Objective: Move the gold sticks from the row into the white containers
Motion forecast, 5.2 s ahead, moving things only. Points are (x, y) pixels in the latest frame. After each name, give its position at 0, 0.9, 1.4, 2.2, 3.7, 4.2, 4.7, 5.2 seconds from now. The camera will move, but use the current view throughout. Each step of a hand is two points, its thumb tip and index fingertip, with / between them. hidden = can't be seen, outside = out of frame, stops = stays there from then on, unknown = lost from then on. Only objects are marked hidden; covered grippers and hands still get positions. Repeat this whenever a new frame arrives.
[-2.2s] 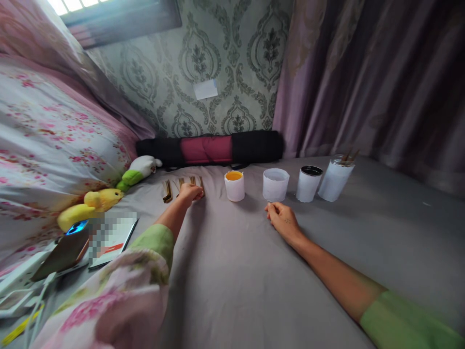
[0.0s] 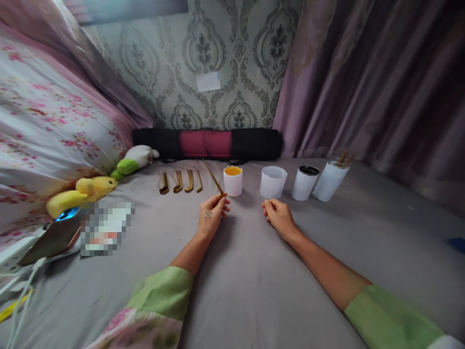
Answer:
gold stick: (214, 180) (243, 174) (259, 189) (264, 200) (271, 198) stops
left hand: (228, 198)/(228, 194) (236, 208)/(240, 202) (239, 213)/(246, 206) (240, 217)/(247, 211) (245, 210)/(248, 211) (248, 210)/(252, 214) (249, 216)/(254, 215) (251, 217)/(253, 216)

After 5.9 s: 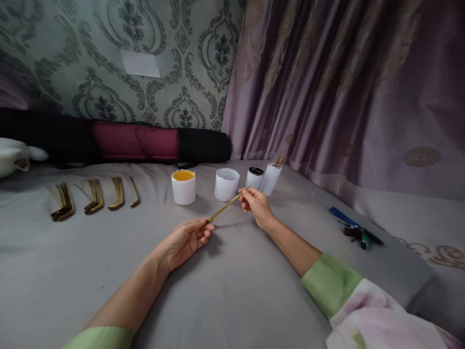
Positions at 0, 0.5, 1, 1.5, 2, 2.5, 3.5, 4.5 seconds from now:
gold stick: (228, 205) (231, 204) (248, 192) (287, 167) (305, 138) (291, 142) (283, 154) (280, 160)
right hand: (243, 190)/(239, 193) (252, 186)/(248, 189) (275, 173)/(271, 177) (317, 151)/(312, 153) (331, 115)/(325, 120) (309, 117)/(303, 122) (293, 136)/(289, 139) (284, 151)/(283, 154)

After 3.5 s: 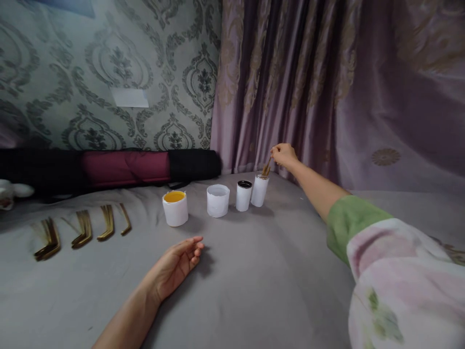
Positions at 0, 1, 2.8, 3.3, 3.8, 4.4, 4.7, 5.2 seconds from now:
left hand: (197, 242)/(202, 238) (197, 242)/(201, 238) (195, 239)/(198, 237) (194, 239)/(198, 237) (194, 239)/(196, 238) (194, 239)/(195, 239) (193, 238)/(195, 239) (184, 236)/(184, 235)
right hand: (273, 149)/(270, 153) (268, 163)/(267, 165) unknown

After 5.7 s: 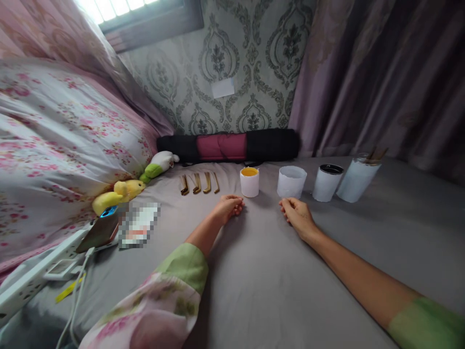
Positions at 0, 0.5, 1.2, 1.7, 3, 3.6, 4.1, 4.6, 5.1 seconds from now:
left hand: (243, 200)/(243, 200) (222, 192)/(222, 191) (215, 189)/(217, 188) stops

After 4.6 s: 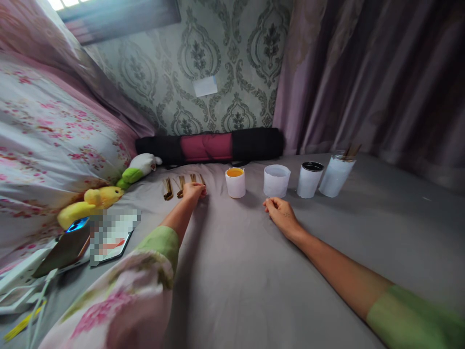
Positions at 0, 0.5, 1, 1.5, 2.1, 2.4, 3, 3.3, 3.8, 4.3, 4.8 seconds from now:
gold stick: hidden (207, 185) (211, 188) (216, 191) (219, 192) (219, 190) (236, 179) (247, 180) (255, 183) (268, 190) (270, 199)

